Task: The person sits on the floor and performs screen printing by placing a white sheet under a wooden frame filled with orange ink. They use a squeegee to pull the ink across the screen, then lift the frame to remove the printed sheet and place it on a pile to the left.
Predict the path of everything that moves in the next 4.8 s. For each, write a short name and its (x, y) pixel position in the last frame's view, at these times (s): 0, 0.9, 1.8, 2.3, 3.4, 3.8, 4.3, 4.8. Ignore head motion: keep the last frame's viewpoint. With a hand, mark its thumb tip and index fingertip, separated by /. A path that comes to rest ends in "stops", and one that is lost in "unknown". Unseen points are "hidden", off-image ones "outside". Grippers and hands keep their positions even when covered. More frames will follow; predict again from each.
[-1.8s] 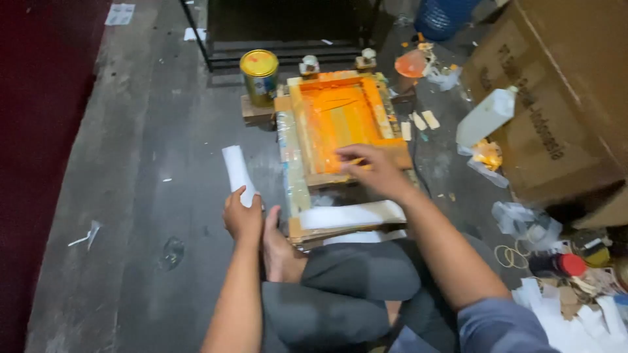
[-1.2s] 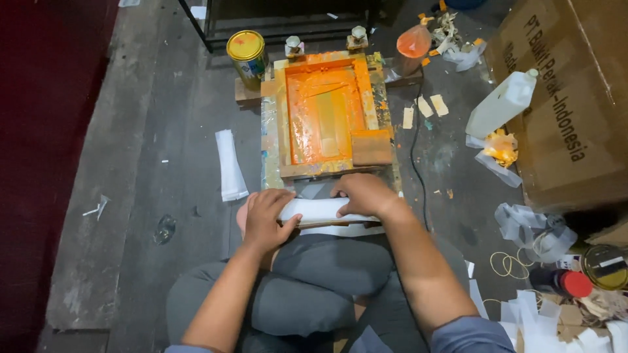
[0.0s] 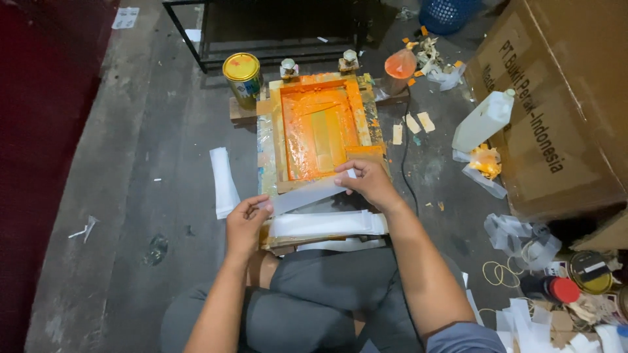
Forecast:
translucent white strip: (307, 194) (299, 194) (302, 188) (313, 183) (329, 194) (324, 199) (329, 205) (322, 196)
left hand: (270, 208)/(265, 196) (257, 201)/(252, 193) (306, 230)/(298, 204) (305, 232)/(302, 206) (310, 245)/(314, 226) (306, 235)/(303, 234) (306, 231)/(306, 228) (299, 227)/(301, 213)
right hand: (339, 182)/(337, 170) (340, 189)/(337, 181) (304, 220)/(303, 209) (316, 207)/(316, 200) (352, 162)/(354, 158) (357, 155)/(352, 149) (357, 175)/(353, 150) (340, 170)/(338, 158)

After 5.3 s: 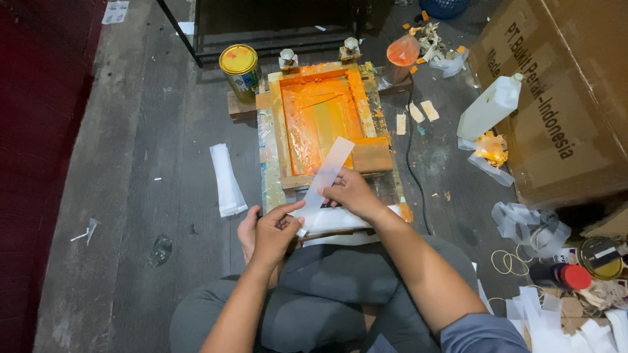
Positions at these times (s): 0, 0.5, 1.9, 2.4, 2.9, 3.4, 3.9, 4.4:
translucent white strip: (323, 183) (323, 194) (306, 201) (308, 170) (323, 152) (325, 149) (330, 147) (331, 148)
wooden screen frame with orange ink: (322, 123) (322, 123) (316, 87) stops
left hand: (301, 220)/(302, 202) (301, 229)/(308, 207) (286, 215)/(299, 200) (300, 194)/(304, 175) (317, 175)/(315, 161) (326, 170)/(320, 161) (334, 169)/(325, 162) (333, 170)/(325, 160)
right hand: (319, 192)/(318, 181) (350, 162)/(350, 146) (355, 110)/(360, 87) (355, 109)/(363, 98) (349, 113)/(362, 102) stops

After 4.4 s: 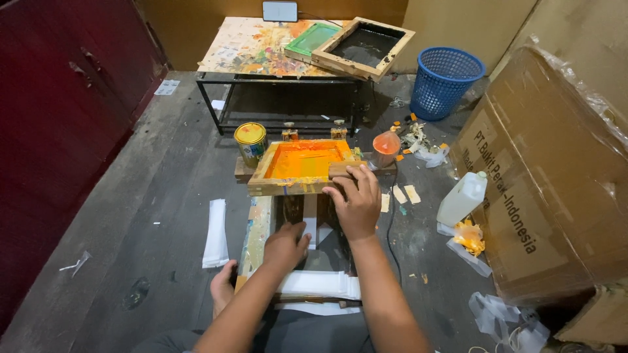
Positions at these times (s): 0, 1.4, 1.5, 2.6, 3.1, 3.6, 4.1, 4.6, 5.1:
wooden screen frame with orange ink: (305, 165) (309, 194) stops
small wooden squeegee: (344, 170) (340, 221) (340, 218) (314, 215) (319, 192) (311, 195) (307, 222) (314, 190) (306, 228)
left hand: (308, 235)/(305, 225) (266, 235)/(257, 220) stops
right hand: (324, 188)/(336, 182) (329, 240)/(330, 211) (333, 226)/(332, 210) (317, 218)/(306, 213) (322, 194)/(312, 186) (313, 201)/(309, 197) (319, 219)/(306, 220) (317, 196)/(309, 186) (315, 231)/(304, 228)

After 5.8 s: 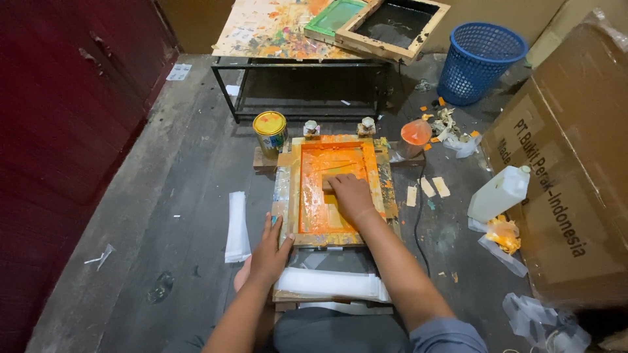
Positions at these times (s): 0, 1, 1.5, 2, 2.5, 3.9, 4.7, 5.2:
small wooden squeegee: (335, 182) (335, 183) (333, 223) (335, 186) (330, 224) (332, 187) (327, 199) (331, 200)
right hand: (340, 194)/(329, 183) (341, 196)/(330, 183) (342, 223)/(331, 221) (340, 197)/(331, 184) (339, 229)/(326, 223) (338, 196)/(330, 187) (333, 201)/(323, 197) (342, 211)/(331, 200)

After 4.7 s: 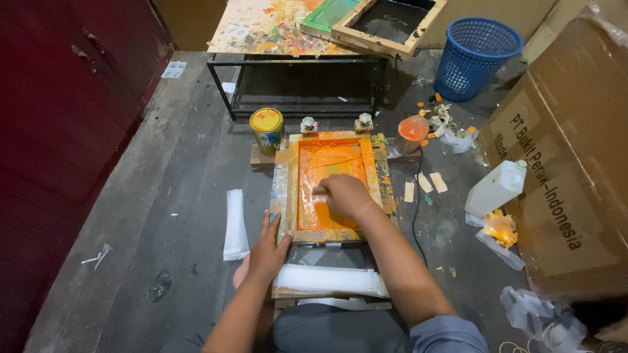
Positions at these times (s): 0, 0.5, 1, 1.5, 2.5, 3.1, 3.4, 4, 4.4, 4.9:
translucent white strip: hidden hidden hidden hidden hidden hidden hidden (337, 228) (337, 228) (344, 216)
wooden screen frame with orange ink: (333, 185) (333, 185) (333, 185) (333, 185) (333, 185) (333, 185) (334, 187) (332, 172) (332, 158) (335, 159)
small wooden squeegee: (325, 194) (329, 196) (346, 204) (364, 215) (363, 225) (367, 228) (371, 227) (454, 248) stops
left hand: (292, 231)/(280, 213) (292, 230)/(280, 213) (291, 232)/(281, 214) (294, 232)/(281, 215) (292, 233)/(281, 216) (294, 233)/(281, 215) (293, 233)/(281, 215) (280, 231)/(280, 216) (285, 231)/(280, 215) (339, 245)/(340, 223)
right hand: (330, 197)/(321, 194) (340, 207)/(329, 196) (359, 209)/(343, 200) (374, 228)/(365, 212) (377, 230)/(365, 214) (380, 237)/(362, 220) (363, 248)/(361, 216) (361, 216)/(364, 195) (364, 186)/(374, 163) (364, 191)/(373, 167)

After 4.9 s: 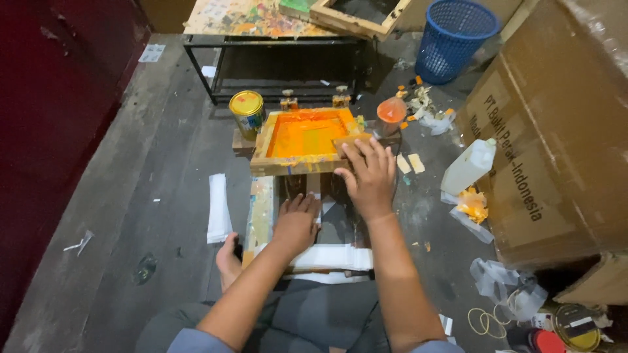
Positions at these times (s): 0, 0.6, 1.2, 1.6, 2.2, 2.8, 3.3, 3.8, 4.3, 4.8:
translucent white strip: (314, 192) (315, 211) (308, 250) (289, 213) (299, 212) (320, 228) (326, 228) stops
wooden screen frame with orange ink: (307, 139) (310, 147) (312, 166) stops
left hand: (316, 224)/(317, 203) (297, 233)/(303, 227) (255, 257)/(255, 250) (258, 238)/(254, 236) (288, 243)/(280, 241) (303, 264)/(294, 263) (300, 267)/(296, 264) (303, 271)/(302, 256) stops
right hand: (336, 170)/(344, 146) (335, 181)/(341, 159) (338, 217)/(328, 184) (309, 228)/(312, 183) (292, 232)/(298, 231) (321, 193)/(321, 197) (327, 183)/(326, 187) (331, 181)/(318, 175) (332, 180)/(322, 181) (334, 180)/(323, 181)

